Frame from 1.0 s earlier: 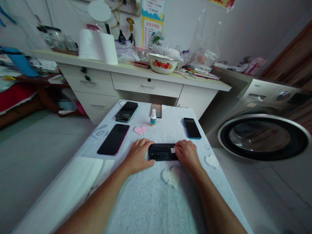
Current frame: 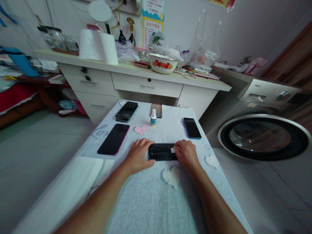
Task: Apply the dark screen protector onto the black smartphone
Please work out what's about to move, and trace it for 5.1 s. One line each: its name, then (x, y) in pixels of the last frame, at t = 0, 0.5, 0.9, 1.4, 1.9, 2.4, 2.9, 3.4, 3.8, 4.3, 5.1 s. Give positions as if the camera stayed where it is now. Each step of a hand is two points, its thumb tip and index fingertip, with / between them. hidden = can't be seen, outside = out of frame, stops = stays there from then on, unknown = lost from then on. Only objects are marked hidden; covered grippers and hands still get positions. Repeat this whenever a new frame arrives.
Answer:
right hand: (177, 147)/(175, 148) (177, 146)/(175, 147) (178, 144)/(177, 145) (176, 147)/(173, 148) (176, 153)/(172, 155) (172, 147)/(170, 147) (171, 142)/(169, 143) (168, 144)/(166, 144) (175, 142)/(173, 143) (171, 143)/(169, 144) (177, 144)/(175, 144)

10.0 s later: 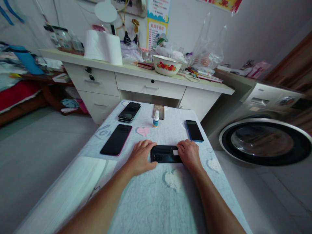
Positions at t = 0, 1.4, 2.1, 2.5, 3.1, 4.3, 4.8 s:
right hand: (180, 146)/(178, 147) (174, 151)/(170, 151) (172, 159)/(169, 163) (172, 162)/(169, 168) (170, 152)/(167, 153) (177, 150)/(174, 151) (174, 160)/(172, 163)

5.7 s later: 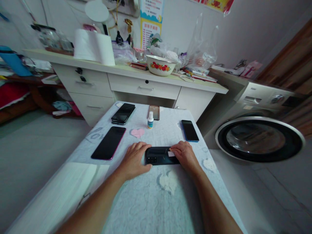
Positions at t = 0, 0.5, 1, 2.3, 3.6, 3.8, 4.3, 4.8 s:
right hand: (173, 149)/(170, 150) (178, 145)/(177, 147) (173, 147)/(170, 147) (175, 155)/(171, 156) (170, 158)/(167, 160) (168, 162)/(165, 163) (175, 163)/(171, 167) (174, 161)/(171, 164)

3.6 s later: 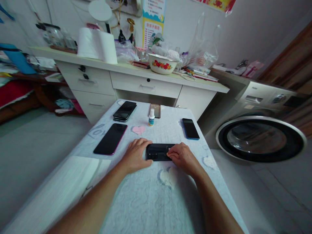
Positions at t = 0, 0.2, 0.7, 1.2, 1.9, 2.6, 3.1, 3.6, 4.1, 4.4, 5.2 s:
right hand: (171, 154)/(168, 156) (168, 157)/(166, 159) (175, 159)/(172, 162) (175, 157)/(172, 160) (180, 148)/(179, 149) (174, 153)/(171, 154) (179, 144)/(178, 146) (180, 148)/(179, 149) (179, 155)/(177, 157) (177, 156)/(174, 159) (179, 153)/(178, 155)

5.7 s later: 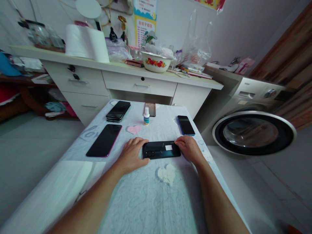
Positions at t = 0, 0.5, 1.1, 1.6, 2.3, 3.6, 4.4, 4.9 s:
left hand: (146, 158)/(150, 142) (146, 158)/(150, 143) (146, 158)/(149, 142) (146, 158)/(149, 142) (146, 158)/(148, 142) (144, 158)/(146, 138) (144, 158)/(141, 147) (143, 158)/(141, 146)
right hand: (177, 142)/(176, 143) (179, 149)/(180, 151) (178, 144)/(177, 145) (181, 155)/(181, 156) (168, 154)/(166, 157) (158, 139)/(157, 141) (162, 139)/(160, 141) (147, 140)/(146, 143)

